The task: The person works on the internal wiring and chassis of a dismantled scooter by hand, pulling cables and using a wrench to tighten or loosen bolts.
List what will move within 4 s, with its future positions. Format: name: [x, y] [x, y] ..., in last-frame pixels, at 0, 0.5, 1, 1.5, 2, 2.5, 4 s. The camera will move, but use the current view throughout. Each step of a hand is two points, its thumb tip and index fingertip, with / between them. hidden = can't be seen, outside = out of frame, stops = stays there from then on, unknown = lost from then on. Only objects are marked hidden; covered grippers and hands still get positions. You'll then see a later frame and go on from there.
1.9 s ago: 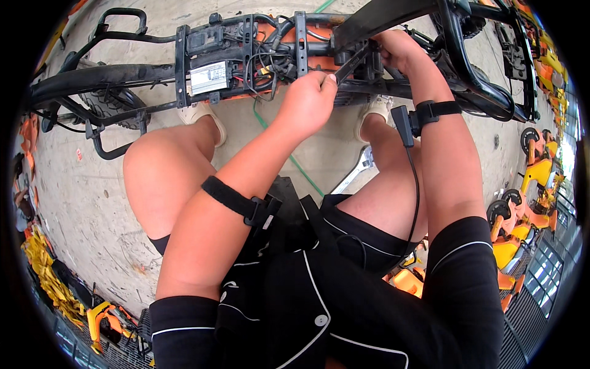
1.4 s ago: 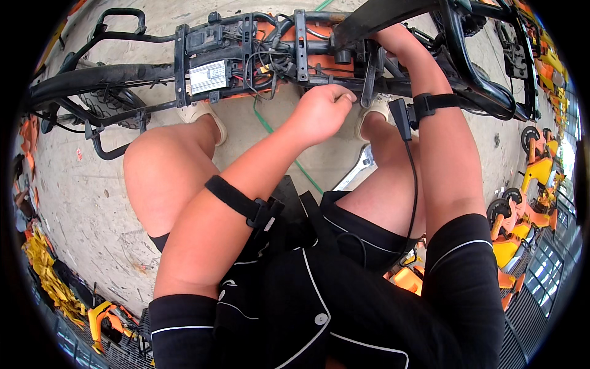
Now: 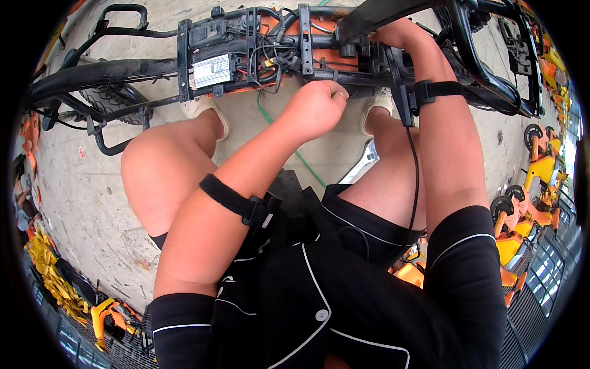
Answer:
black adjustable wrench: [395, 74] [394, 73] [389, 79] hidden hidden hidden [316, 108]
left hand: [341, 97]/[342, 96] [339, 97]/[341, 96] [341, 107]/[341, 104] [351, 102]/[342, 106] [357, 65]/[356, 101] [350, 107]/[343, 118] [324, 110]/[304, 123]
right hand: [371, 37]/[368, 26] [375, 40]/[369, 26] [373, 41]/[370, 24] [383, 36]/[391, 45] [354, 49]/[360, 55] [376, 43]/[377, 38] [363, 30]/[365, 30]

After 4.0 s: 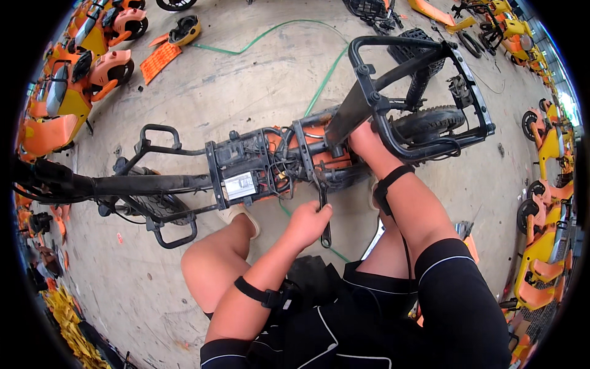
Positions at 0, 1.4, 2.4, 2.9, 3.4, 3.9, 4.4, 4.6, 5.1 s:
black adjustable wrench: [324, 205] [303, 189] [296, 188] [289, 185] [283, 121] [294, 117] [288, 132] [273, 142] [293, 199]
small metal hex key: hidden [300, 131] [306, 133] [311, 141] [301, 76] [293, 72] [285, 82] [281, 85] [305, 150]
left hand: [330, 206]/[318, 217] [318, 201]/[310, 219] [309, 198]/[303, 217] [298, 195]/[290, 201] [297, 137]/[288, 153] [315, 119]/[314, 132] [304, 134]/[300, 144] [290, 150]/[284, 163] [302, 209]/[293, 231]
right hand: [348, 126]/[350, 125] [327, 158]/[306, 144] [317, 158]/[315, 152] [314, 154]/[316, 145] [309, 182]/[314, 175] [319, 183]/[320, 179] [313, 183]/[314, 181] [304, 163]/[304, 163] [311, 148]/[296, 147]

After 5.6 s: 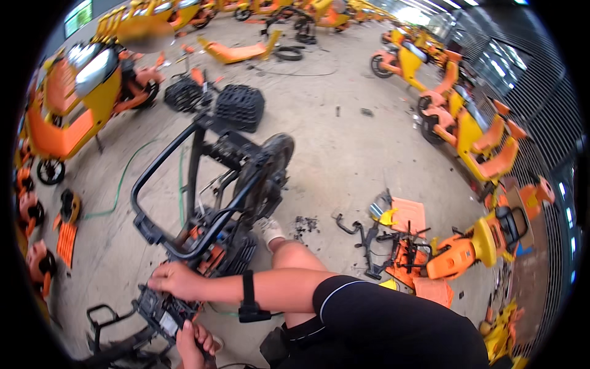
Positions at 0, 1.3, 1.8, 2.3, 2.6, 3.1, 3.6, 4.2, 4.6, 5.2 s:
black adjustable wrench: [189, 330] [179, 316] [191, 309] [180, 316] [178, 318] [169, 320] [174, 310] stops
small metal hex key: hidden [145, 285] [160, 268] [160, 277] [162, 282] [184, 299] hidden hidden hidden hidden
left hand: [184, 324]/[194, 340] [190, 320]/[203, 333] [203, 321]/[210, 331] [190, 325]/[186, 332] [185, 327]/[181, 334] [176, 324]/[179, 331] [183, 318]/[184, 323] stops
right hand: [148, 286]/[154, 292] [142, 275]/[152, 295] [144, 239]/[153, 261] [153, 263]/[164, 283] [154, 265]/[166, 281] [182, 296]/[188, 298] [209, 246]/[209, 242] [200, 232]/[203, 226] [204, 229]/[202, 225] [194, 226]/[198, 221]

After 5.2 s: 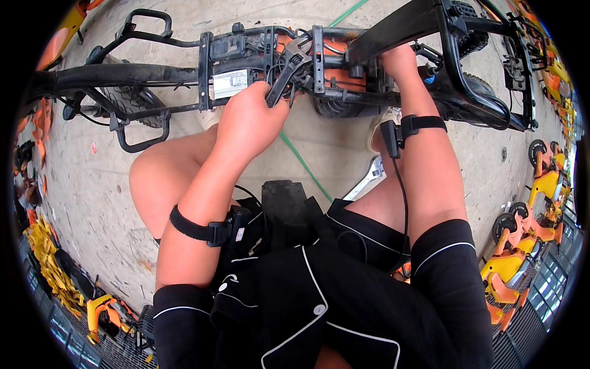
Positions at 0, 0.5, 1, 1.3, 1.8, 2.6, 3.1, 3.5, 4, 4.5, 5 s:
black adjustable wrench: [281, 83] [287, 80] [289, 71] [285, 74] [287, 70] [297, 77] [291, 74] [286, 74] [298, 83] [300, 80] [328, 87]
left hand: [284, 100]/[268, 103] [288, 99]/[273, 103] [288, 93]/[275, 95] [284, 97]/[270, 100] [287, 98]/[271, 99] [293, 99]/[282, 99] [290, 99]/[275, 98] [284, 99]/[272, 99] [294, 104]/[283, 103] [293, 107]/[281, 106] [327, 113]/[314, 126]
right hand: [376, 46]/[380, 46] [384, 53]/[383, 48] [382, 53]/[376, 45] [382, 49]/[379, 42] [387, 50]/[382, 42] [383, 49]/[374, 45] [385, 50]/[382, 43] [385, 52]/[384, 46] [379, 53]/[374, 44] [386, 53]/[382, 43] [389, 63]/[383, 56]

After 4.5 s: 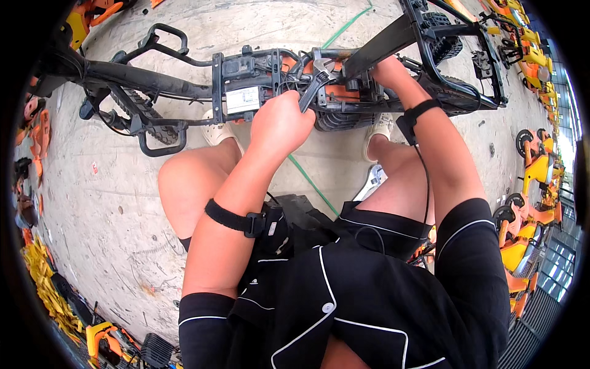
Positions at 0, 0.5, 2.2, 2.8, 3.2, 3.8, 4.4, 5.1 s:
black adjustable wrench: [311, 90] [333, 96] [301, 87] [300, 93] [299, 95] [301, 95] [289, 90] [270, 82]
left hand: [307, 112]/[295, 113] [333, 118]/[323, 131] [307, 97]/[304, 109] [307, 101]/[303, 114] [306, 106]/[301, 118] [308, 97]/[309, 112] [305, 82]/[301, 91] [276, 71]/[286, 80]
right hand: [374, 68]/[370, 59] [379, 74]/[373, 70] [370, 69]/[369, 66] [371, 68]/[367, 63] [372, 70]/[371, 67] [385, 66]/[376, 70] [299, 90]/[301, 93] [277, 93]/[267, 99]

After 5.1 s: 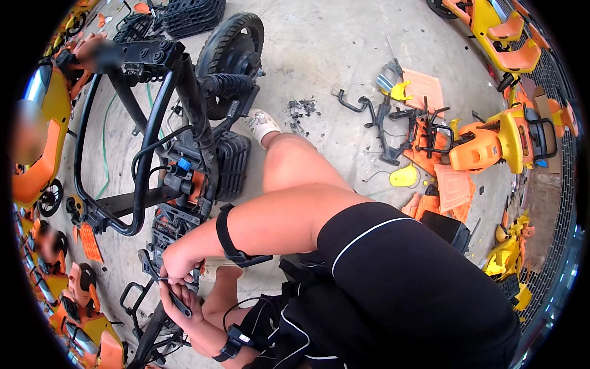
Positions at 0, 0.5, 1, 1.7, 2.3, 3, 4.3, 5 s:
black adjustable wrench: [166, 286] [161, 292] [169, 267] [205, 192] [187, 240] [185, 252] [184, 261] [187, 258]
small metal hex key: hidden hidden [210, 262] [181, 260] [156, 256] [156, 265] [157, 271] [160, 269]
left hand: [158, 283]/[166, 274] [163, 289]/[170, 287] [182, 278]/[209, 267] [168, 246]/[176, 243] [143, 262]/[155, 258] [144, 269]/[153, 266] [145, 276]/[155, 272] [147, 272]/[161, 269]
right hand: [174, 283]/[179, 284] [163, 292]/[169, 285] [138, 276]/[164, 277] [173, 206]/[188, 210] [168, 255]/[189, 257] [168, 263]/[185, 267] [169, 270]/[183, 277] [172, 269]/[184, 275]

